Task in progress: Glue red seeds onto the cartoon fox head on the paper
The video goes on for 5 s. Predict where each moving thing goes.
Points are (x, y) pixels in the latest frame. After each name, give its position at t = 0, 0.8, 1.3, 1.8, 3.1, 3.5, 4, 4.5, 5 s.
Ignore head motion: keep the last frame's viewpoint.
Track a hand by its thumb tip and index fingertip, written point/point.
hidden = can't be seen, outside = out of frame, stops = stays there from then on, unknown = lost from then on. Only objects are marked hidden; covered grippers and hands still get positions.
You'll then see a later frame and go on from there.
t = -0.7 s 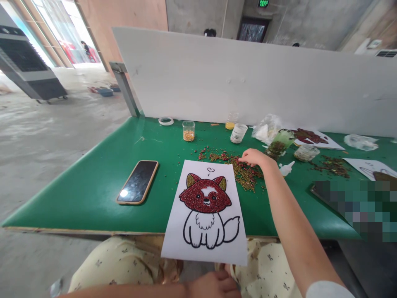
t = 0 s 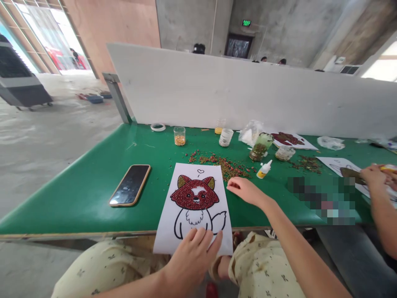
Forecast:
small red seed: hidden hidden hidden hidden hidden hidden hidden (230, 170) (201, 184)
left hand: (211, 254)/(220, 233) (208, 257)/(218, 240) (206, 255)/(218, 239) (206, 259)/(218, 240) (213, 265)/(220, 243) stops
right hand: (228, 187)/(230, 191) (241, 171)/(236, 170) (240, 169)/(243, 185) (246, 166)/(242, 171) (227, 168)/(226, 172) (228, 168)/(227, 171) (210, 178)/(210, 182) (230, 169)/(231, 172) (203, 185)/(203, 188)

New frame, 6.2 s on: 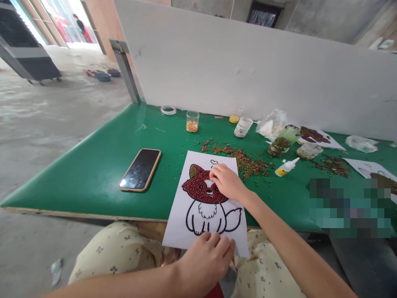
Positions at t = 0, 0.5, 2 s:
left hand: (226, 259)/(233, 241) (226, 259)/(233, 241) (227, 267)/(236, 247)
right hand: (214, 177)/(212, 182) (214, 178)/(213, 183) (253, 153)/(257, 157)

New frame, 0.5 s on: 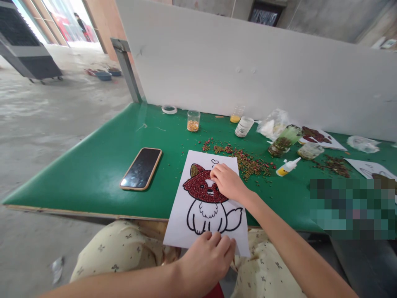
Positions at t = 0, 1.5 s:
left hand: (226, 258)/(233, 240) (228, 266)/(236, 246)
right hand: (215, 177)/(214, 182) (255, 153)/(258, 157)

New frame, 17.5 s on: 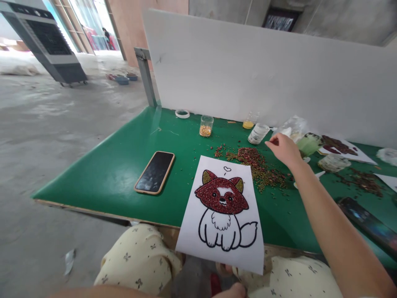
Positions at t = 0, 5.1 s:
right hand: (267, 142)/(269, 144) (234, 184)/(234, 187)

